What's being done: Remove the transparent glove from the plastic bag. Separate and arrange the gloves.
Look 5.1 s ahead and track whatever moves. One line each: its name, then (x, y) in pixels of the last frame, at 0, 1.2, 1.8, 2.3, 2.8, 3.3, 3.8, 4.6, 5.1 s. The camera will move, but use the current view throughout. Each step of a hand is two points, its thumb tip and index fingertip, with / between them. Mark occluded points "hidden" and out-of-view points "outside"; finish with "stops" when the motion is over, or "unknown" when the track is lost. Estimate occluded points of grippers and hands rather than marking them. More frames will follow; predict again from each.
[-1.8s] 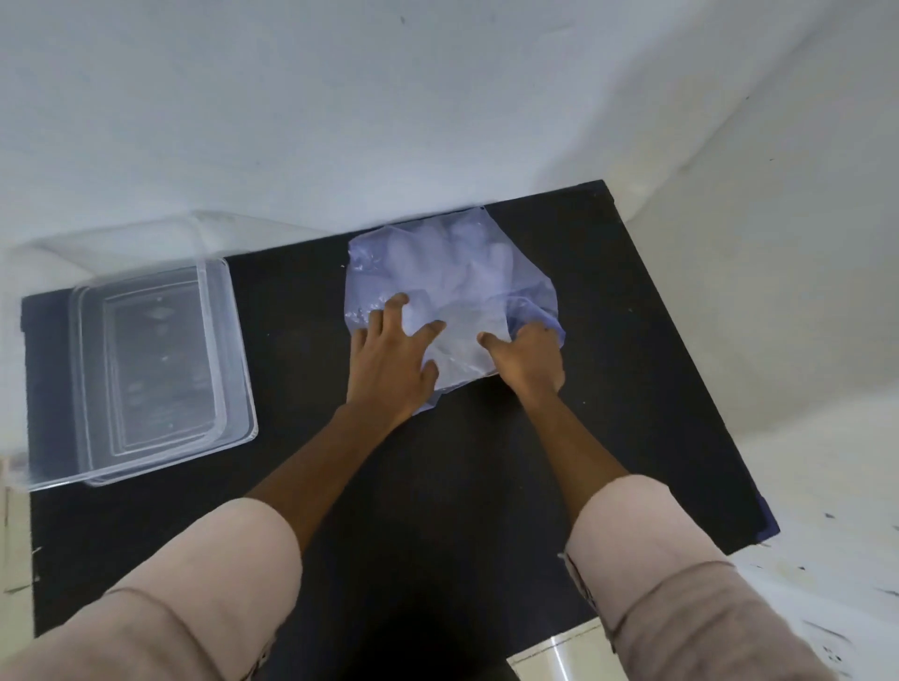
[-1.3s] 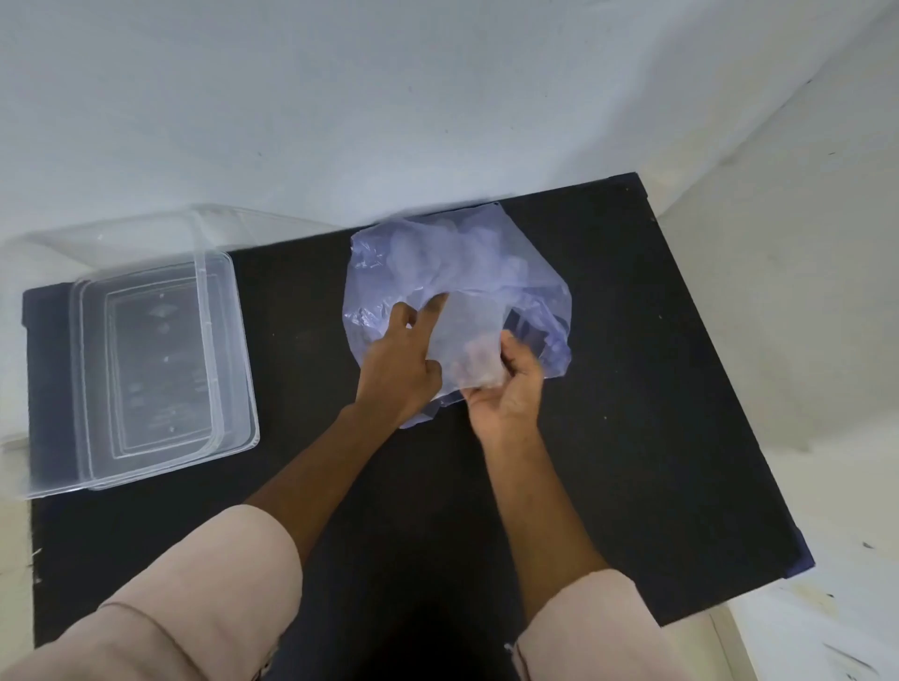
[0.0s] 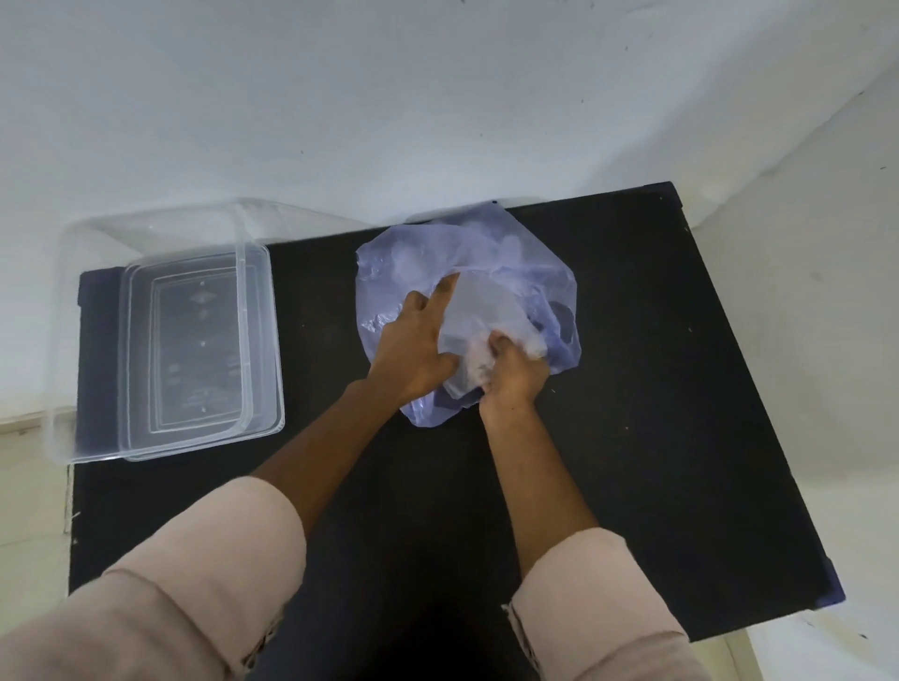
transparent plastic glove: (485, 316) (425, 539) (415, 538) (415, 537) (407, 530) (406, 535) (408, 530) (439, 519) (471, 450)
transparent plastic glove: (485, 316) (422, 539) (412, 540) (410, 541) (393, 566) (399, 544) (400, 547) (402, 572) (404, 568)
left hand: (450, 350)/(449, 268) (382, 641)/(384, 652) (330, 665)/(366, 673) (372, 671)/(378, 680) outside/(336, 669) outside/(377, 663) outside/(380, 662) outside outside
right hand: (494, 330)/(510, 331) (464, 625)/(471, 608) outside/(393, 667) (393, 663)/(401, 673) (410, 634)/(417, 638) (375, 673)/(403, 637) (379, 650)/(391, 631) (443, 527)/(442, 524) (479, 468)/(485, 450)

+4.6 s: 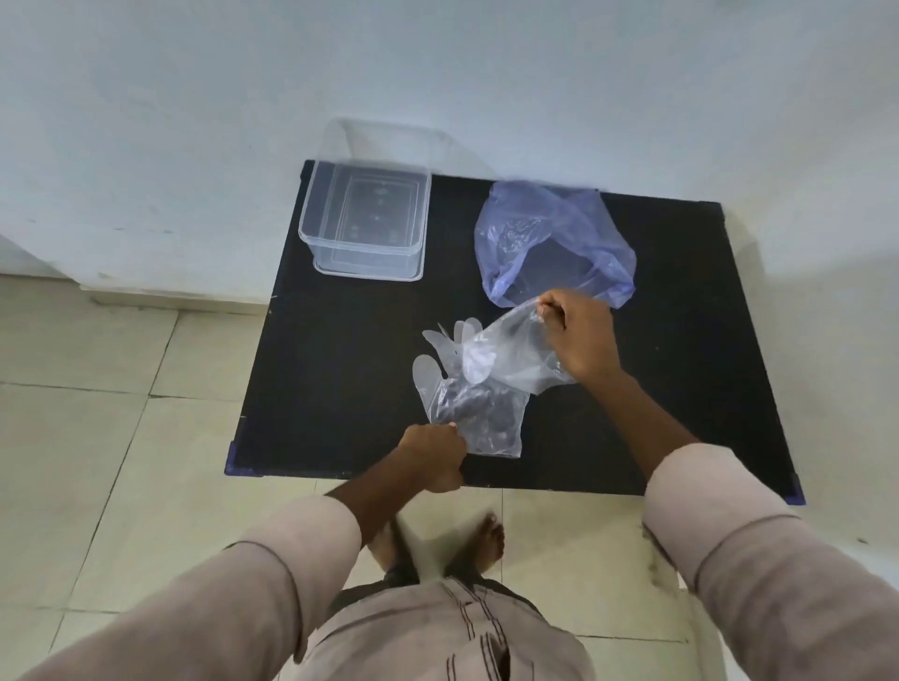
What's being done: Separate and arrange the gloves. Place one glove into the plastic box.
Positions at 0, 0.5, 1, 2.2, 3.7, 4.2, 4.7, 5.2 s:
transparent plastic glove: (520, 351) (563, 284) (607, 307) (612, 298) (416, 299) (431, 289) (386, 277) (371, 270)
left hand: (460, 472)/(454, 446) (455, 479)/(448, 455) (585, 278)/(556, 224) (498, 273)/(509, 250) (359, 261)/(415, 167) (383, 189)/(399, 177) (320, 132)/(344, 161) (319, 161)/(336, 161)
right hand: (549, 301)/(545, 308) (605, 214)/(604, 218) (605, 233)/(599, 245) (659, 242)/(655, 250) (376, 218)/(384, 225) (460, 202)/(464, 217) (452, 188)/(446, 199) (430, 167)/(424, 183)

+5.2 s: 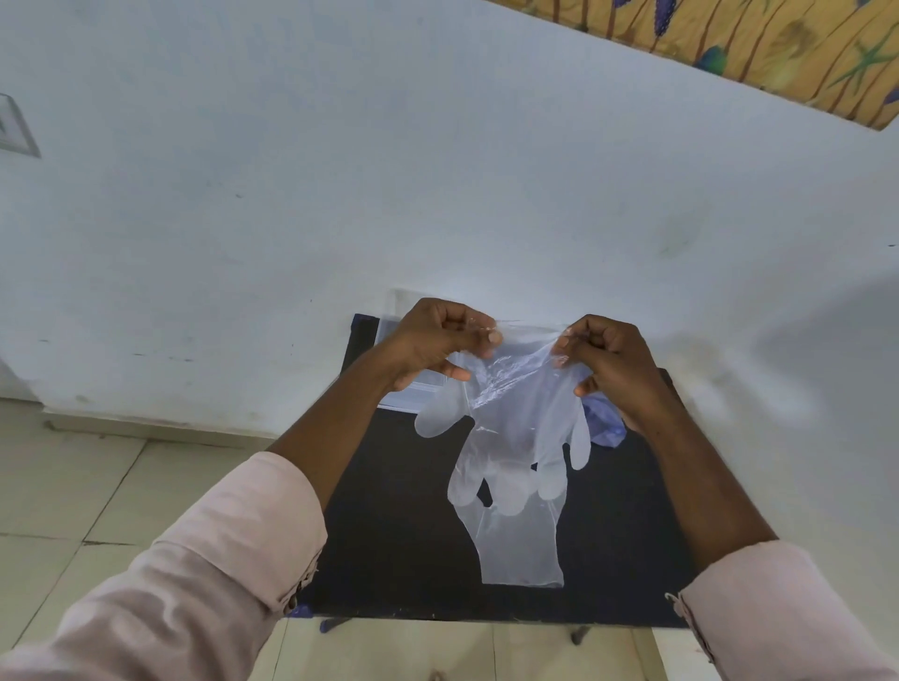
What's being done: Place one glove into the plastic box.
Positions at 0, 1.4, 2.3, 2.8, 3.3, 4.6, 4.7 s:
transparent plastic glove: (517, 403) (481, 340) (445, 238) (428, 309) (422, 333) (422, 351) (422, 347)
left hand: (498, 332)/(495, 331) (461, 266)/(465, 275) (427, 219)/(428, 231) (414, 317)/(412, 325) (417, 342)/(412, 350) (410, 375)/(407, 374) (415, 365)/(416, 363)
right hand: (564, 341)/(561, 350) (515, 284)/(517, 284) (473, 244)/(477, 243) (434, 328)/(436, 332) (430, 351)/(431, 353) (439, 375)/(424, 371) (435, 362)/(422, 358)

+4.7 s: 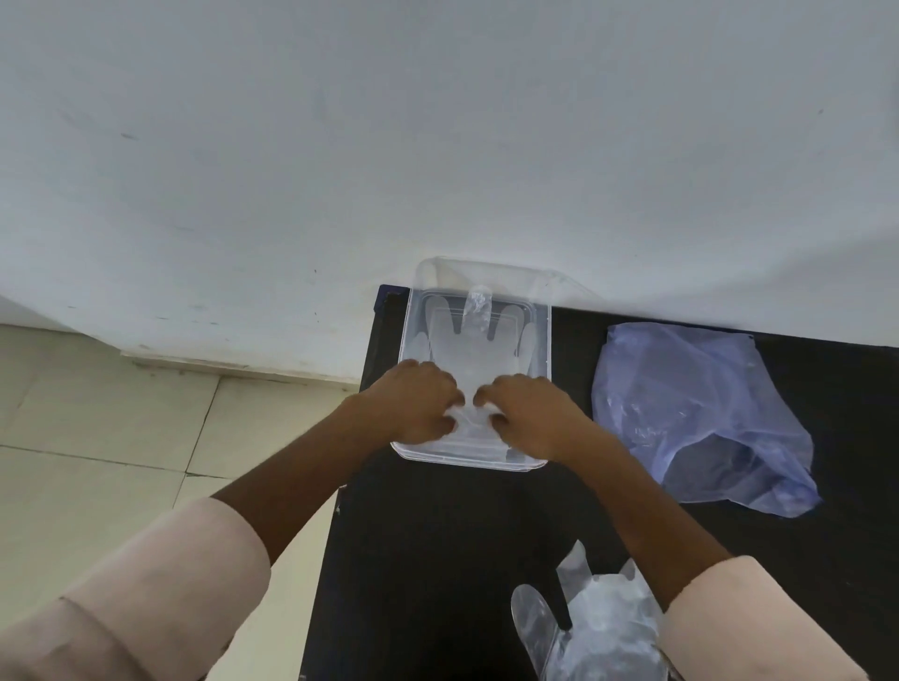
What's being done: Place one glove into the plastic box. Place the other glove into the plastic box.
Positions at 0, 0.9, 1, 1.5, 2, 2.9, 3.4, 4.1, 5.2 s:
transparent plastic glove: (473, 365) (471, 387) (471, 387) (471, 387) (471, 387) (471, 387) (471, 387) (471, 387) hidden
transparent plastic glove: (611, 636) (611, 636) (611, 636) (611, 636) (599, 660) (612, 654) (604, 666) (595, 673) (530, 408)
left hand: (457, 419)/(462, 399) (591, 541)/(602, 527) (596, 600)/(608, 582) outside outside outside outside outside (486, 339)/(501, 348)
right hand: (489, 412)/(470, 395) (630, 532)/(618, 521) (636, 590)/(622, 574) outside outside outside outside outside (610, 356)/(611, 371)

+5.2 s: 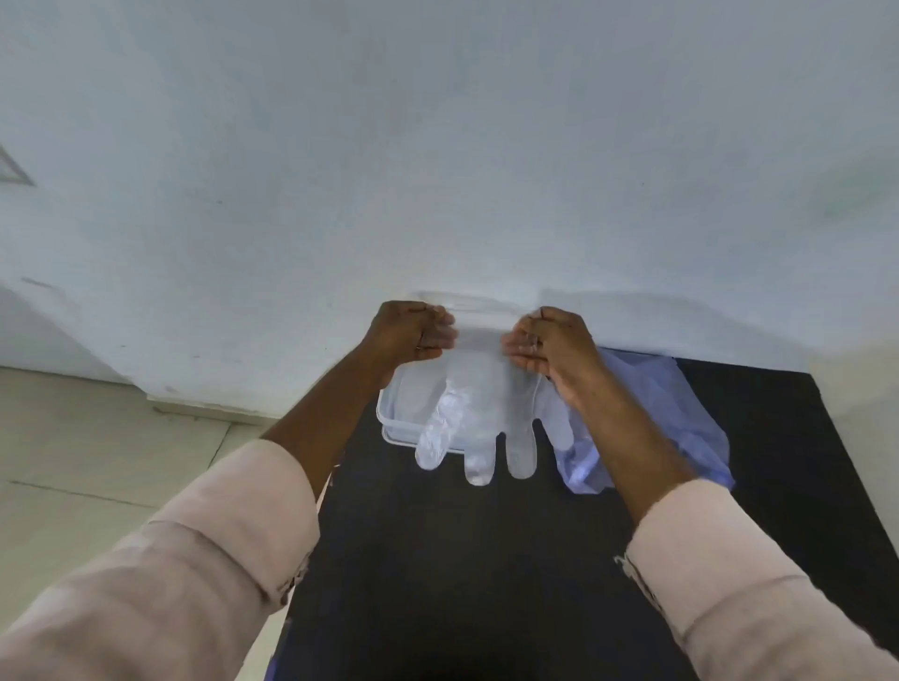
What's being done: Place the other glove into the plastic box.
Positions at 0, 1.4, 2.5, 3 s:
transparent plastic glove: (485, 390) (449, 336) (449, 374) (447, 366)
left hand: (441, 315)/(452, 322) (425, 344)/(434, 353) (420, 429)/(423, 416) (439, 424)/(443, 406)
right hand: (523, 325)/(520, 330) (474, 353)/(467, 359) (461, 423)/(457, 421) (448, 384)/(445, 380)

